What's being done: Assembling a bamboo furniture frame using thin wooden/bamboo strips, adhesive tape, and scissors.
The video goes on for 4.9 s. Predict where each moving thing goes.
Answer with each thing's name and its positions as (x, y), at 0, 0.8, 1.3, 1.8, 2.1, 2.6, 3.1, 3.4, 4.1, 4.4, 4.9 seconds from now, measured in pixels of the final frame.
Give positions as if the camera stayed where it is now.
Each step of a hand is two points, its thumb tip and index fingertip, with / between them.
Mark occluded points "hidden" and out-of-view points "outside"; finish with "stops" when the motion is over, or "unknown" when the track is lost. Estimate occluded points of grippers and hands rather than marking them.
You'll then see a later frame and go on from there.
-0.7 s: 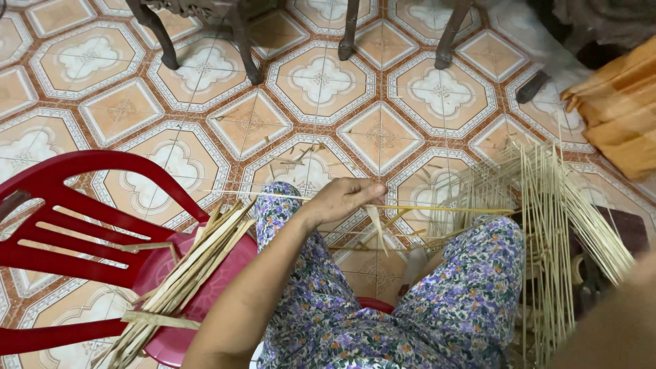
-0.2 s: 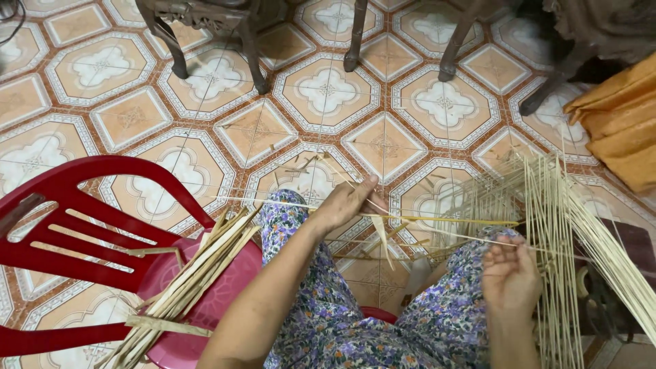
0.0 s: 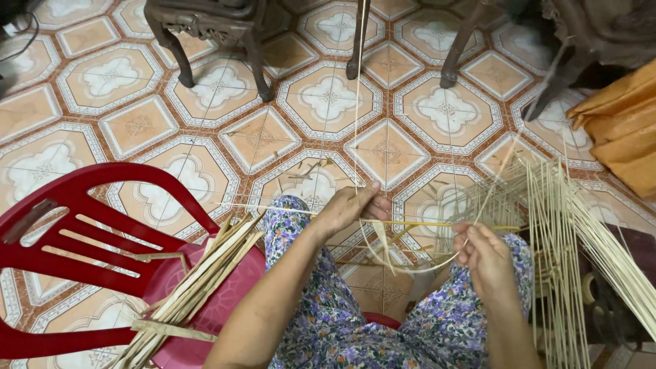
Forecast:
thin pale bamboo strip: (425, 270) (443, 331) outside (443, 359) (494, 357) (455, 290) (422, 232) (404, 202) (410, 218) (412, 227) (409, 230)
flat dried leaf wrapping strip: (382, 242) (380, 237) (382, 234) (386, 216) (381, 212) (385, 207) (411, 187) (397, 222) (413, 207) (403, 211) (389, 238)
left hand: (375, 182)/(384, 208) (368, 182)/(374, 193) (366, 183)/(374, 188) (343, 167)/(352, 169) (327, 161)/(337, 162) (353, 167)/(357, 167) (382, 221)/(374, 219) (384, 224)/(386, 218) (385, 223)/(386, 219) (387, 218)/(378, 212) (377, 236)/(380, 235)
right hand: (477, 229)/(463, 229) (412, 262)/(401, 271) (475, 332)/(467, 341) (453, 358)/(453, 355) (509, 352)/(502, 344) (622, 340)/(616, 347) (581, 202)/(582, 203) (411, 203)/(409, 200) (395, 224)/(390, 209) (425, 226)/(423, 221) (393, 247)/(397, 238)

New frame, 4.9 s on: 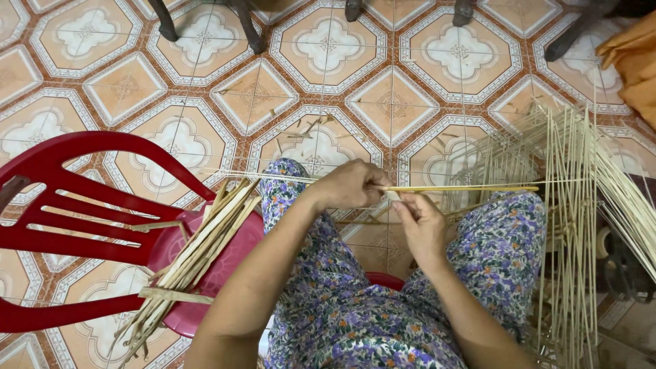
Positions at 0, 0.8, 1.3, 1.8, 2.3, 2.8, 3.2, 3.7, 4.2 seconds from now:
thin pale bamboo strip: (415, 188) (421, 186) (423, 183) (425, 185) (427, 186) (406, 154) (403, 145) (394, 151) (395, 155)
flat dried leaf wrapping strip: (394, 197) (405, 180) (409, 203) (410, 172) (402, 196) (392, 200) (404, 204) (411, 172) (398, 195)
left hand: (381, 196)/(384, 194) (398, 178)/(386, 181) (390, 192)/(400, 185) (402, 178)/(393, 180) (415, 180)/(412, 181) (404, 167)/(400, 169) (397, 167)/(398, 167) (406, 184)/(397, 174) (409, 183)/(400, 177)
right hand: (398, 205)/(402, 196) (416, 203)/(411, 191) (413, 208)/(409, 210) (429, 191)/(418, 198) (402, 207)/(399, 202) (387, 214)/(389, 211) (411, 214)/(403, 219) (432, 181)/(415, 181) (396, 206)/(401, 191)

